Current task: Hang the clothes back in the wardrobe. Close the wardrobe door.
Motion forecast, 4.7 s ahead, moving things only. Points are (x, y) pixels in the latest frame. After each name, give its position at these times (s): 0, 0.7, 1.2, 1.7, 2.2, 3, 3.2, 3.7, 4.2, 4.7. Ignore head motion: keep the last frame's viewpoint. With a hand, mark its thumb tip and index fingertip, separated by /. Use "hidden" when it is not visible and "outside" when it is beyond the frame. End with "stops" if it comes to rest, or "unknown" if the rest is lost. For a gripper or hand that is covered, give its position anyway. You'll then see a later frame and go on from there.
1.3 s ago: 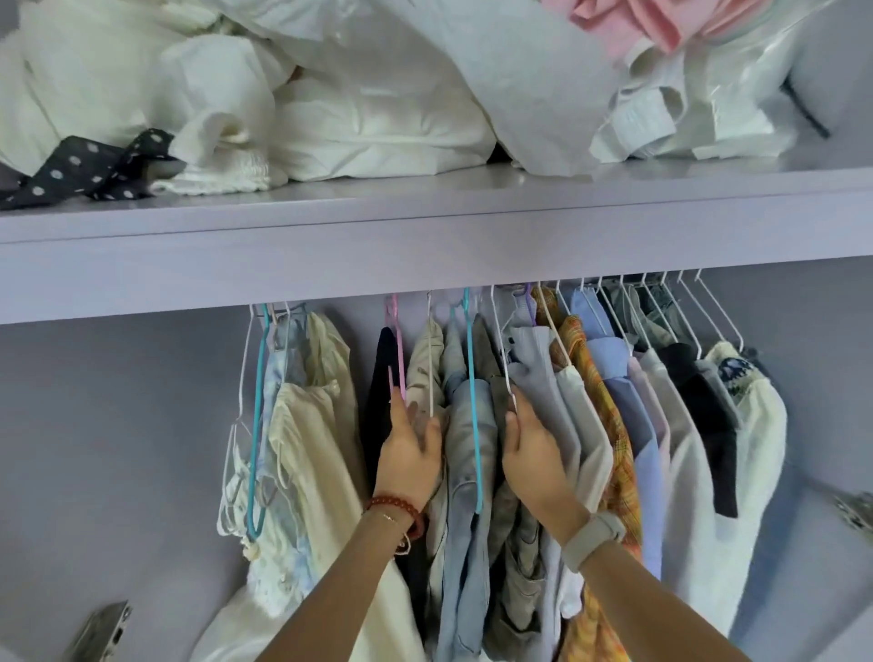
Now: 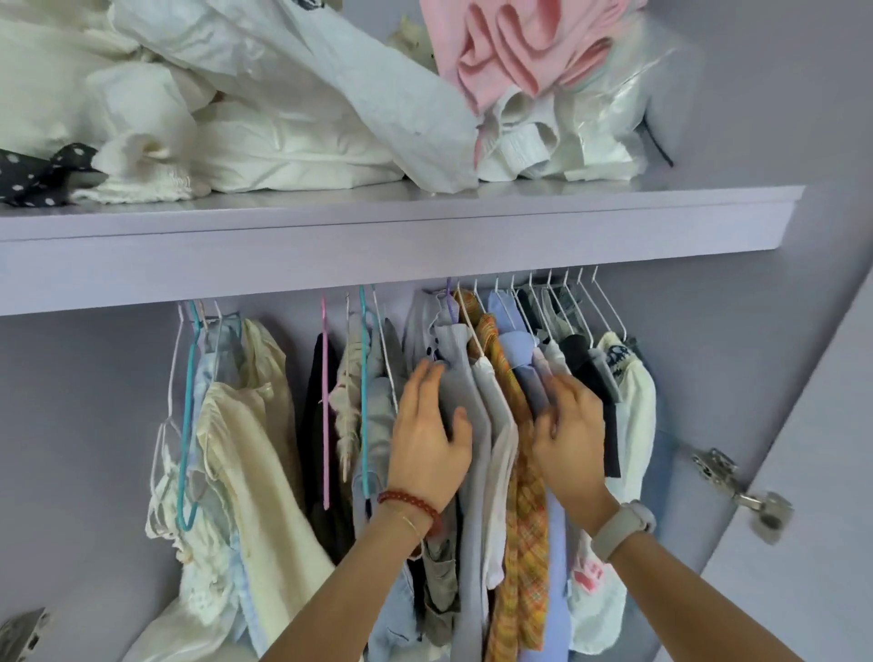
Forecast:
bunch of shirts on hangers (orange plaid, blue, white): (521, 471) (565, 454) (544, 460) (566, 436) (597, 422) (652, 440) (726, 514) hidden hidden hidden
bunch of black and white tops on hangers: (617, 430) (617, 430) (617, 430) (598, 415) (609, 400) (649, 402) (693, 440) stops
plain pale wardrobe door: (812, 505) (812, 505) (812, 505) (812, 505) (812, 505) (812, 505) (812, 505) (812, 505) (812, 505) outside
left hand: (456, 404)/(439, 358) (508, 397)/(479, 360) (480, 398)/(456, 365) (513, 373)/(492, 328) (499, 371)/(486, 331) (507, 379)/(491, 341) (522, 421)/(507, 376) (683, 531)/(675, 457) unknown
right hand: (550, 410)/(544, 378) (560, 397)/(557, 361) (499, 417)/(487, 387) (556, 374)/(538, 341) (590, 364)/(573, 331) (588, 394)/(581, 362) (604, 421)/(595, 389) outside unknown

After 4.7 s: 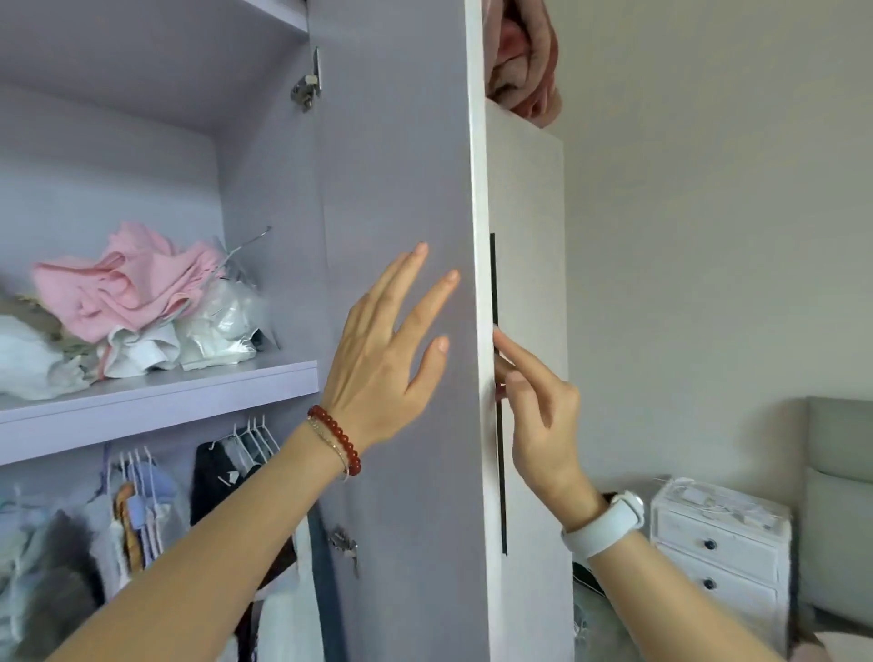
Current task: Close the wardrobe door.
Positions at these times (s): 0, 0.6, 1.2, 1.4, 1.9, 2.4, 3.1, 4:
plain pale wardrobe door: (416, 341) (197, 354) outside stops
left hand: (437, 327)/(449, 267) outside outside outside unknown
right hand: (510, 367)/(489, 319) (93, 465)/(77, 383) (23, 443)/outside outside unknown

